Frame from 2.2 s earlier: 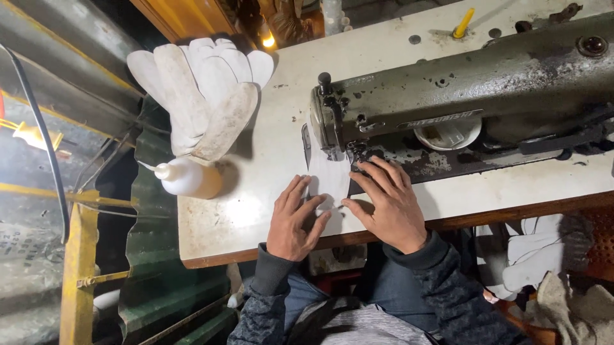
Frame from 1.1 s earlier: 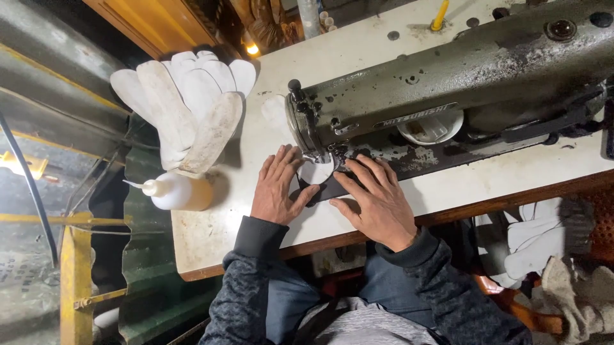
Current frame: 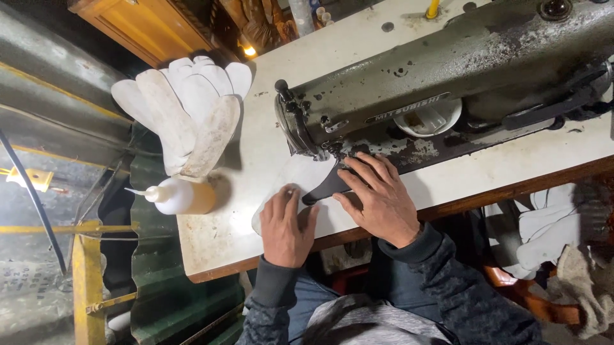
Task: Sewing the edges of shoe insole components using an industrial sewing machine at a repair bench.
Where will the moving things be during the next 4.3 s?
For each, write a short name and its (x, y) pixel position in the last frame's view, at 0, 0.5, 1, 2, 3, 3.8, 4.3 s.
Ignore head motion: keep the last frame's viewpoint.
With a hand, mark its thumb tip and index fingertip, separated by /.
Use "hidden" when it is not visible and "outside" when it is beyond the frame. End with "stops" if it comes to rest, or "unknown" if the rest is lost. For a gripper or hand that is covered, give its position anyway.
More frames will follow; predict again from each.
white shoe insole: (292, 188) (311, 200) (318, 199) (319, 188) (321, 179) (314, 171) (310, 167)
left hand: (318, 207)/(300, 189) (323, 245)/(309, 226) (331, 256)/(323, 234) (335, 245)/(322, 221) (338, 232)/(320, 211) (338, 211)/(313, 193) (328, 202)/(307, 187)
right hand: (336, 195)/(339, 175) (351, 201)/(351, 181) (419, 236)/(419, 216) outside outside outside outside

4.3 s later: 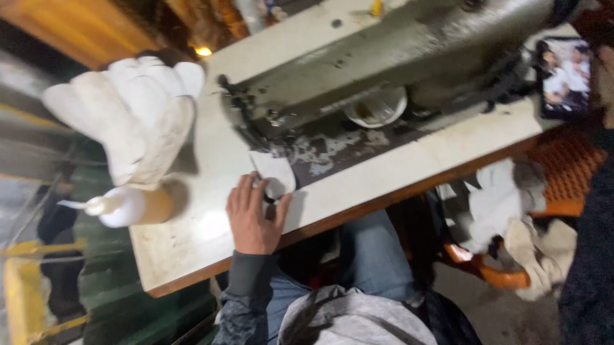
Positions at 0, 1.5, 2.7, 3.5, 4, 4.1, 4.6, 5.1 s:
white shoe insole: (268, 161) (249, 144) (232, 74) stops
white shoe insole: hidden (545, 225) (291, 211) (283, 206) (283, 202) (283, 201) (286, 195) (283, 187)
left hand: (291, 196)/(268, 182) (272, 186)/(255, 165) (271, 192)/(285, 173) (260, 195)/(271, 178) (268, 193)/(269, 179) (268, 193)/(269, 178) (251, 178)/(249, 165) (244, 146)/(243, 143)
right hand: (604, 49)/(601, 35) (562, 235)/(568, 226) (301, 209)/(285, 209) (296, 207)/(284, 205) (297, 214)/(289, 204) (297, 216)/(291, 204) (298, 218)/(291, 205) (301, 218)/(285, 204)

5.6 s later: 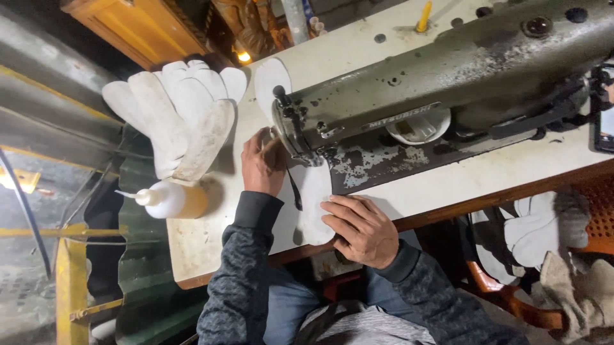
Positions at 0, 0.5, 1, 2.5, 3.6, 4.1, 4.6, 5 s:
white shoe insole: (271, 98) (217, 113) (229, 124) stops
white shoe insole: (313, 195) (311, 191) (317, 188) (315, 181) (306, 170) (303, 168) (299, 164) (293, 158)
left hand: (283, 154)/(281, 143) (174, 142)/(155, 118) (222, 165)/(225, 140) (323, 226)/(309, 194) (318, 205)/(302, 164) (313, 192)/(298, 156) (314, 186)/(298, 150) (315, 184)/(294, 150)
right hand: (336, 229)/(322, 217) (331, 227)/(317, 216) (321, 233)/(323, 213) (327, 221)/(328, 198) (330, 203)/(330, 185) (326, 207)/(328, 183) (324, 209)/(326, 180) (323, 210)/(326, 180)

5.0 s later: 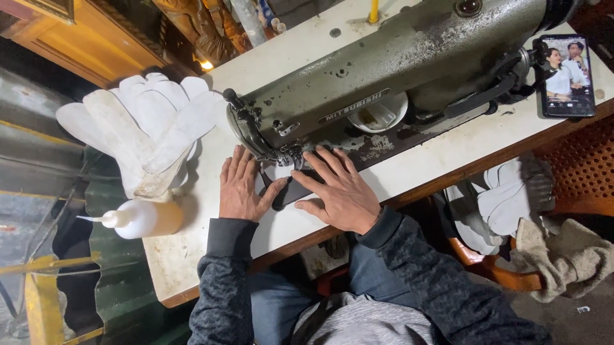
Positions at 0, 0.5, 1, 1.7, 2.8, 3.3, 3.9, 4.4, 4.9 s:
white shoe insole: (261, 159) (239, 154) (239, 186) (260, 205) (295, 200) (291, 190) (289, 184) (283, 182) (279, 178)
left hand: (287, 181)/(263, 151) (285, 187)/(259, 162) (285, 199)/(262, 180) (300, 219)/(276, 200) (331, 244)/(306, 215) (324, 240)/(303, 211) (310, 232)/(293, 207) (301, 224)/(284, 201) (292, 214)/(278, 192)
right hand: (296, 206)/(297, 176) (297, 207)/(295, 176) (297, 208)/(296, 177) (298, 204)/(298, 178) (306, 193)/(299, 171) (309, 192)/(300, 172) (310, 192)/(301, 172) (309, 194)/(302, 175) (306, 196)/(304, 180)

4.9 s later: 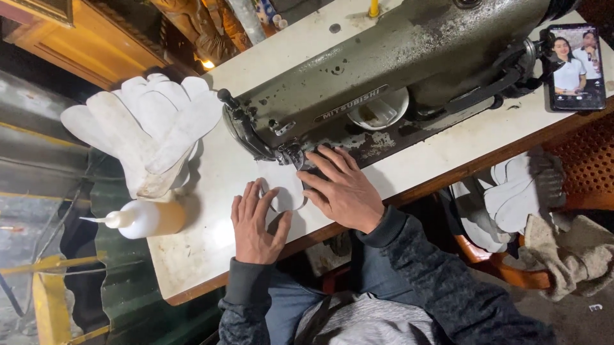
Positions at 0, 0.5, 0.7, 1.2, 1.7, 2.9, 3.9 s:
white shoe insole: (276, 176) (275, 173) (274, 171) (271, 167) (265, 166) (237, 167) (252, 202)
left hand: (290, 212)/(276, 190) (281, 207)/(271, 184) (283, 204)/(272, 182) (282, 192)/(267, 173) (279, 185)/(266, 167) (284, 191)/(271, 175) (289, 210)/(273, 189)

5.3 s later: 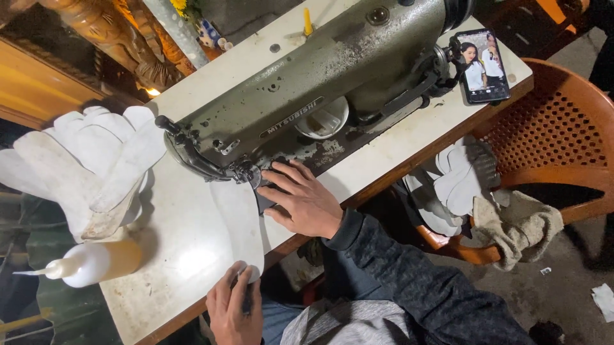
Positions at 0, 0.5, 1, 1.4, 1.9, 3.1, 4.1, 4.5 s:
white shoe insole: (241, 225) (245, 219) (244, 209) (242, 206) (241, 201) (237, 195) (235, 190) (233, 190)
left hand: (256, 283)/(249, 270) (266, 278)/(261, 265) (269, 267)/(263, 257) (271, 257)/(260, 248) (268, 247)/(257, 238) (257, 231)/(249, 223) (247, 221)/(239, 209) (245, 216)/(236, 205)

